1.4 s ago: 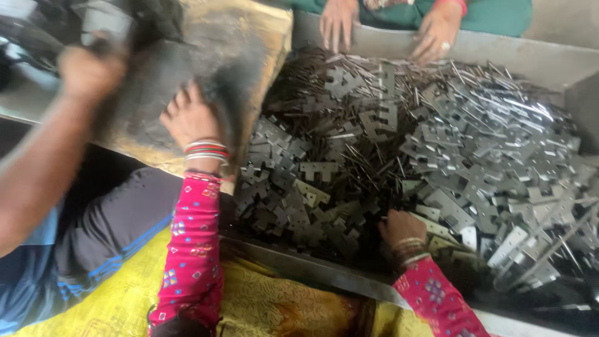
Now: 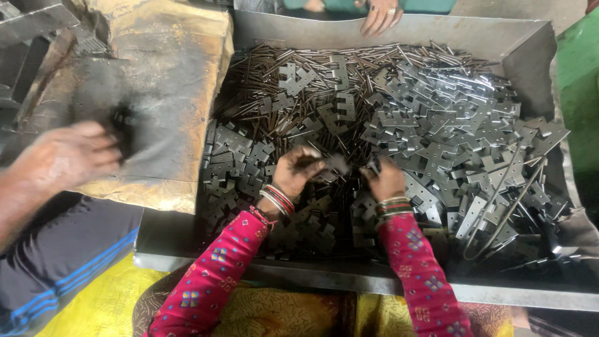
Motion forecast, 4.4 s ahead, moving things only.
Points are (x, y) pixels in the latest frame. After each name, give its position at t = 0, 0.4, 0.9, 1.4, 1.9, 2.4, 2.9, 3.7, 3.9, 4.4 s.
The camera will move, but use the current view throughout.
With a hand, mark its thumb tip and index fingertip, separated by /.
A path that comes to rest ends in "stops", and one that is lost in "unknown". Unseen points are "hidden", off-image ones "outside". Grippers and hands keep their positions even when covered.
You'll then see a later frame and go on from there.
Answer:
steel hinge leaf: (328, 168) (315, 156) (339, 175) (142, 87) (130, 128) stops
steel hinge leaf: (373, 166) (415, 184) (359, 182) hidden hidden hidden hidden hidden hidden hidden
steel hinge leaf: hidden hidden hidden hidden hidden hidden (323, 168) (343, 171) (349, 178) (335, 169)
steel hinge leaf: hidden hidden hidden hidden (373, 179) (376, 179) (380, 177) (385, 174) (352, 179) hidden
left hand: (322, 166)/(320, 157) (307, 159)/(313, 145) (334, 189)/(335, 172) (131, 113)/(133, 94) (287, 179)/(283, 177) (318, 206)/(318, 203) (316, 176)/(311, 167) (344, 183)/(333, 168) (344, 201)/(339, 184) (327, 179)/(328, 166)
right hand: (362, 170)/(371, 167) (433, 167)/(430, 167) (352, 186)/(349, 182) (364, 211)/(373, 195) (379, 184)/(376, 176) (371, 179)/(370, 179) (340, 184)/(343, 174) (375, 179)/(368, 176) (353, 181)/(348, 173) (368, 208)/(369, 188)

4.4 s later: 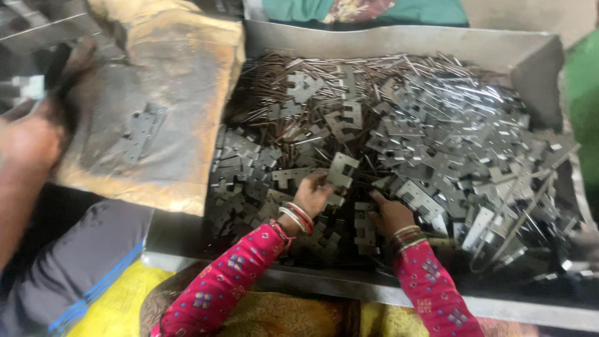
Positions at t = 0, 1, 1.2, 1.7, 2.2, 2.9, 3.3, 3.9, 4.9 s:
steel hinge leaf: (341, 176) (118, 131) (142, 129) (142, 129) (142, 129) hidden hidden hidden hidden
steel hinge leaf: hidden hidden hidden hidden hidden (323, 178) (341, 176) (331, 166) (345, 179)
steel hinge leaf: hidden hidden hidden hidden hidden hidden (424, 190) (379, 160) hidden
left hand: (332, 185)/(333, 173) (111, 121)/(88, 108) (227, 126)/(224, 117) (330, 229)/(335, 220) (321, 221)/(326, 214) (321, 183)/(316, 171) (327, 166)/(330, 167) (319, 174)/(318, 159) (333, 190)/(335, 169)
right hand: (373, 215)/(374, 196) (360, 219)/(367, 200) (361, 219)/(369, 202) (383, 200)/(388, 184) (375, 207)/(383, 200) (374, 203)/(377, 200) (430, 186)/(416, 183) (376, 170)/(381, 159) (359, 210)/(374, 207)

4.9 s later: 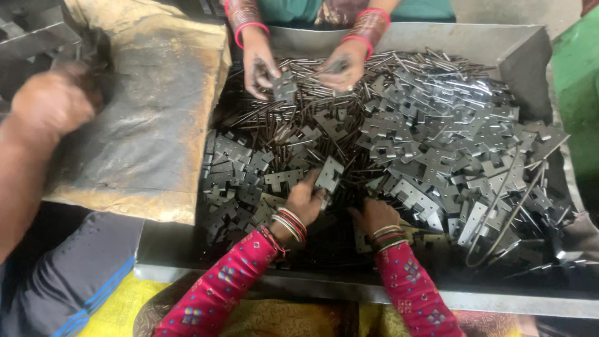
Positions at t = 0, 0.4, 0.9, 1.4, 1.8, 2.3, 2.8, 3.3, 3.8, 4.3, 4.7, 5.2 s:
steel hinge leaf: (328, 178) (167, 114) (98, 133) (98, 133) hidden hidden hidden hidden hidden hidden hidden hidden
steel hinge leaf: hidden hidden hidden hidden (315, 175) (320, 184) (324, 180) (262, 124) (186, 111) (107, 127) hidden hidden
steel hinge leaf: hidden hidden (362, 189) (403, 185) (345, 173) (374, 166) (347, 194) hidden hidden hidden hidden hidden
steel hinge leaf: hidden hidden hidden hidden hidden hidden hidden hidden hidden (389, 170) (394, 180) (361, 157)
left hand: (322, 189)/(323, 168) (182, 139)/(164, 121) (246, 151)/(248, 132) (306, 200)/(306, 196) (300, 161)/(297, 157) (317, 180)/(315, 171) (337, 190)/(324, 167) (243, 151)/(244, 127) (191, 128)/(165, 118) (326, 225)/(327, 216) (330, 234)/(332, 214) (329, 181)/(332, 179)
right hand: (350, 207)/(365, 204) (349, 226)/(367, 221) (370, 193)/(361, 195) (410, 176)/(401, 171) (349, 184)/(352, 175) (361, 174)/(369, 164) (357, 187)/(343, 185) (387, 184)/(402, 170) (392, 174)/(403, 163) (384, 181)/(394, 166) (393, 159)/(386, 166) (341, 175)/(356, 166)

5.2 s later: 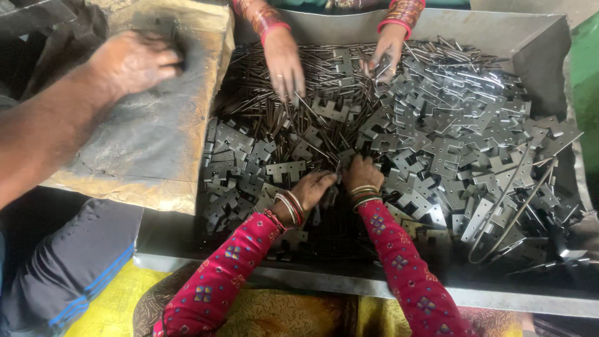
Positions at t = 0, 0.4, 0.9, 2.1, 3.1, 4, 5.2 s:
steel hinge leaf: (328, 187) (328, 172) (323, 165) (214, 92) (135, 110) (135, 110) hidden
steel hinge leaf: (363, 154) (350, 156) (413, 147) hidden hidden hidden hidden
steel hinge leaf: hidden hidden hidden hidden hidden (311, 150) (94, 142)
steel hinge leaf: hidden hidden hidden hidden (387, 148) (382, 178) hidden
left hand: (330, 177)/(333, 175) (325, 172)/(323, 166) (320, 169)/(315, 161) (205, 123)/(200, 105) (283, 175)/(284, 171) (303, 148)/(305, 139) (282, 172)/(268, 173)
right hand: (342, 171)/(358, 162) (345, 170)/(358, 159) (401, 143)/(397, 145) (376, 185)/(385, 164) (380, 143)/(375, 139) (390, 163)/(380, 154) (392, 191)/(396, 180)

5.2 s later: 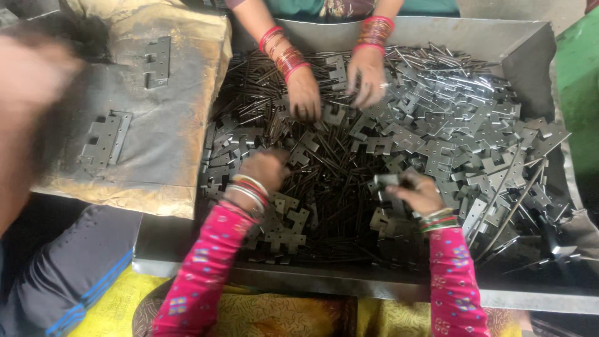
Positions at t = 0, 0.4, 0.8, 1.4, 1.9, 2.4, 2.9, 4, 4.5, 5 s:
steel hinge leaf: hidden hidden (313, 159) (296, 152) (327, 178) (137, 129) (126, 124) hidden hidden hidden
steel hinge leaf: (390, 183) (395, 165) (331, 167) (404, 159) (338, 178) hidden hidden hidden hidden hidden
steel hinge leaf: hidden hidden hidden hidden hidden hidden hidden hidden (316, 173) (272, 139)
steel hinge leaf: hidden hidden hidden hidden hidden hidden (392, 147) (406, 153) (401, 182) hidden
left hand: (283, 173)/(269, 174) (286, 193)/(285, 192) (303, 161)/(305, 156) (289, 152)/(290, 145) (324, 193)/(326, 177) (126, 133)/(101, 119) (293, 201)/(291, 200) (310, 203)/(308, 194) (279, 144)/(320, 162) (265, 155)/(263, 152)
right hand: (390, 190)/(394, 180) (392, 163)/(389, 163) (336, 176)/(341, 167) (389, 156)/(392, 155) (350, 184)/(333, 180) (378, 156)/(396, 157) (414, 150)/(419, 143) (413, 150)/(422, 153) (413, 171)/(411, 167) (341, 180)/(350, 170)

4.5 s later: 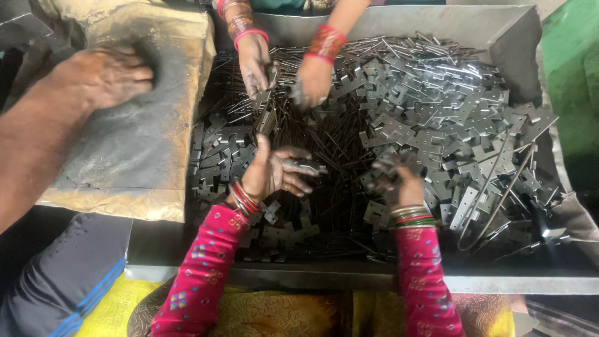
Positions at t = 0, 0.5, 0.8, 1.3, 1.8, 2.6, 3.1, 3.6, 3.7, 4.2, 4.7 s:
steel hinge leaf: (304, 168) (259, 136) (123, 133) (104, 133) hidden hidden hidden hidden hidden hidden hidden
steel hinge leaf: hidden hidden hidden (246, 153) (266, 160) (265, 144) (102, 155) stops
steel hinge leaf: hidden hidden (384, 157) (383, 174) (292, 162) hidden hidden hidden hidden hidden hidden
steel hinge leaf: hidden hidden hidden hidden hidden hidden hidden hidden hidden (297, 179) (320, 197)
steel hinge leaf: hidden hidden hidden hidden hidden hidden (374, 164) (321, 201) (317, 215) (399, 184) (328, 198)
left hand: (262, 141)/(306, 158) (251, 153)/(249, 150) (107, 139)/(89, 126) (252, 167)/(245, 155) (270, 150)/(261, 144) (254, 164)/(249, 163) (223, 157)/(219, 150) (277, 192)/(273, 192) (280, 201)/(272, 198) (289, 192)/(289, 173) (327, 206)/(318, 186)
right hand: (399, 162)/(398, 158) (329, 175)/(338, 164) (379, 166)/(392, 153) (393, 156)/(386, 151) (298, 162)/(297, 158) (329, 188)/(339, 173) (378, 175)/(380, 169) (326, 213)/(328, 201) (330, 217)/(325, 208) (405, 172)/(400, 165) (338, 193)/(332, 189)

